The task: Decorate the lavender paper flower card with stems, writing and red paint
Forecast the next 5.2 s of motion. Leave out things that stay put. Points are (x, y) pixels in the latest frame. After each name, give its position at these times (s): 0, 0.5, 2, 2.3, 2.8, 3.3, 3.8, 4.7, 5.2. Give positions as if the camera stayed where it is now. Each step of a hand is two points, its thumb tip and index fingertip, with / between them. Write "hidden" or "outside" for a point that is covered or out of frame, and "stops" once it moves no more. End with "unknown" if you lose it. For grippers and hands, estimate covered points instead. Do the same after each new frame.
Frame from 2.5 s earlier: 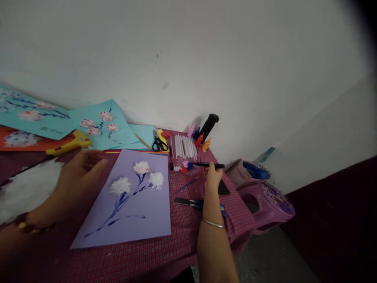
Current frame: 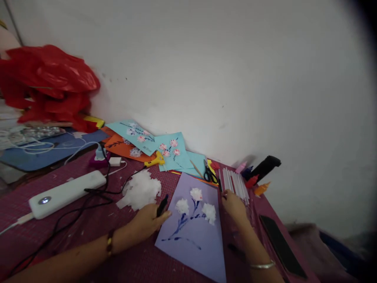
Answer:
black marker with blue end: (162, 206) (188, 234) (138, 200) (149, 236) outside outside outside outside (247, 226)
black marker cap: (224, 196) (236, 205) hidden (249, 282) outside outside outside outside hidden
left hand: (173, 212)/(162, 225) (197, 237)/(189, 256) (153, 205)/(153, 205) (165, 236)/(163, 235) outside outside outside outside unknown
right hand: (225, 198)/(224, 194) (235, 207)/(234, 202) unknown

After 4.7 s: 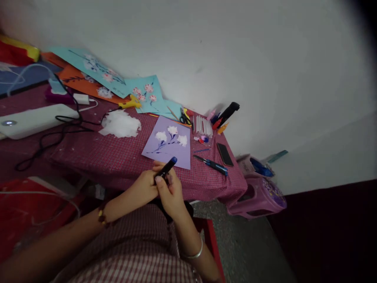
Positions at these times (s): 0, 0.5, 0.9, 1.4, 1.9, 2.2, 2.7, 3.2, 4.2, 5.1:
black marker with blue end: (166, 170) (204, 142) (217, 132) (214, 136) stops
lavender paper flower card: (169, 143) (169, 143) (169, 143) (169, 143) (169, 143) (169, 143) (169, 143) (169, 143) (172, 143) (170, 130)

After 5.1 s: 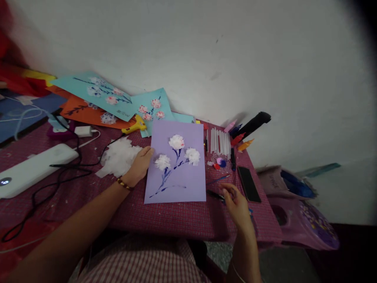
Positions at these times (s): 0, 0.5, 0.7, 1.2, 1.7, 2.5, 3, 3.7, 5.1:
lavender paper flower card: (177, 162) (149, 154) (154, 159) (170, 175) (170, 175) (173, 175) stops
black pen with colorful dotted barrel: (206, 144) (206, 144) (208, 142) (208, 141) (199, 158) (180, 181) (187, 207) (192, 182) (184, 180)
left hand: (157, 151)/(156, 153) (135, 135)/(135, 135) unknown
right hand: (224, 189)/(221, 187) (200, 165)/(196, 163) (206, 150)/(207, 149) (213, 144)/(212, 145) (214, 156)/(212, 157) (189, 176)/(182, 179) (177, 211)/(180, 210) (202, 171)/(199, 181) (216, 162)/(209, 167)

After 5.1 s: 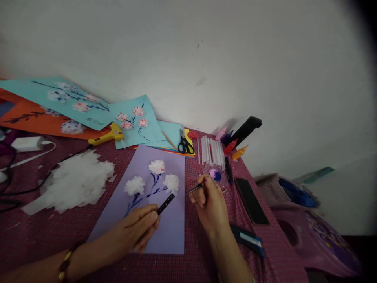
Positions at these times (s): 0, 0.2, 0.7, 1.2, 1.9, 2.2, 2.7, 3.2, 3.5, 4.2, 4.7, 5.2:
black pen with colorful dotted barrel: (165, 204) (168, 208) (156, 208) (153, 202) (155, 196) (151, 191) (151, 199) (154, 204) (145, 193) (161, 209) (160, 225) (162, 225)
pen tip section with ink refill: (197, 187) (194, 191) (192, 193) (167, 207) (182, 195) (171, 197) (167, 205) (170, 198) (167, 194) (169, 202) (164, 207) (166, 207)
left hand: (159, 213)/(156, 228) (161, 216)/(158, 232) (161, 220)/(157, 221) (164, 211)/(165, 223) (165, 205)/(159, 222) (163, 205)/(159, 219) (163, 215)/(154, 220) (156, 211)/(155, 202) (151, 199)/(144, 205) (157, 212)/(152, 212) (148, 213)/(146, 219) (148, 212)/(147, 219)
right hand: (207, 176)/(198, 184) (203, 179)/(196, 187) (202, 182)/(192, 190) (171, 194)/(161, 206) (189, 180)/(178, 189) (178, 187)/(172, 194) (173, 193)/(169, 202) (169, 194)/(166, 206) (174, 188)/(171, 200) (163, 202)/(167, 215) (158, 206)/(160, 219) (159, 205)/(164, 220)

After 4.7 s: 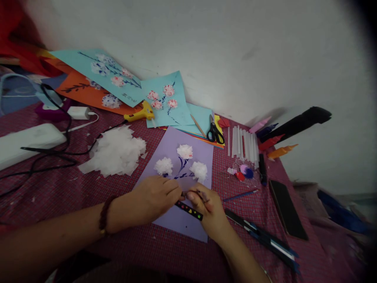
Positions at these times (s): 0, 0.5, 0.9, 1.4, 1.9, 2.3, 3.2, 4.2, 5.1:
black pen with colorful dotted barrel: (188, 210) (189, 210) (188, 221) (159, 193) (183, 173) (186, 178) (172, 173) (185, 189) (193, 185)
pen tip section with ink refill: (194, 193) (195, 194) (185, 203) (212, 194) (202, 183) (220, 175) (215, 173) (213, 178) (210, 180)
left hand: (177, 195)/(174, 200) (177, 194)/(174, 200) (175, 202)/(173, 207) (164, 197)/(156, 199) (192, 187)/(180, 196) (185, 180)/(180, 192) (184, 186)/(174, 189) (187, 194)/(178, 203) (187, 187)/(182, 195)
right hand: (189, 192)/(188, 204) (189, 191)/(192, 206) (182, 201)/(186, 215) (205, 195)/(199, 198) (189, 186)/(189, 184) (224, 175)/(223, 175) (221, 173)/(221, 181) (219, 177)/(218, 181) (209, 183)/(209, 181)

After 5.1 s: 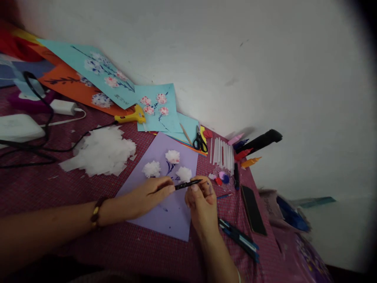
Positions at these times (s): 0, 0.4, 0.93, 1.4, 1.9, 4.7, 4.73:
black pen with colorful dotted barrel: (180, 186) (181, 188) (176, 195) (175, 193) (181, 181) (218, 205) (219, 209)
pen tip section with ink refill: (195, 182) (194, 181) (193, 184) (192, 184) (190, 175) hidden hidden
left hand: (175, 188)/(169, 196) (175, 189)/(174, 200) (179, 190)/(176, 204) (179, 190)/(172, 204) (174, 184)/(173, 192) (93, 215)/(102, 194) (93, 215)/(102, 194)
right hand: (194, 184)/(194, 183) (192, 183)/(192, 184) (197, 183)/(189, 180) (194, 182)/(186, 184) (195, 182)/(188, 174) (212, 195)/(209, 185) (212, 199)/(209, 188)

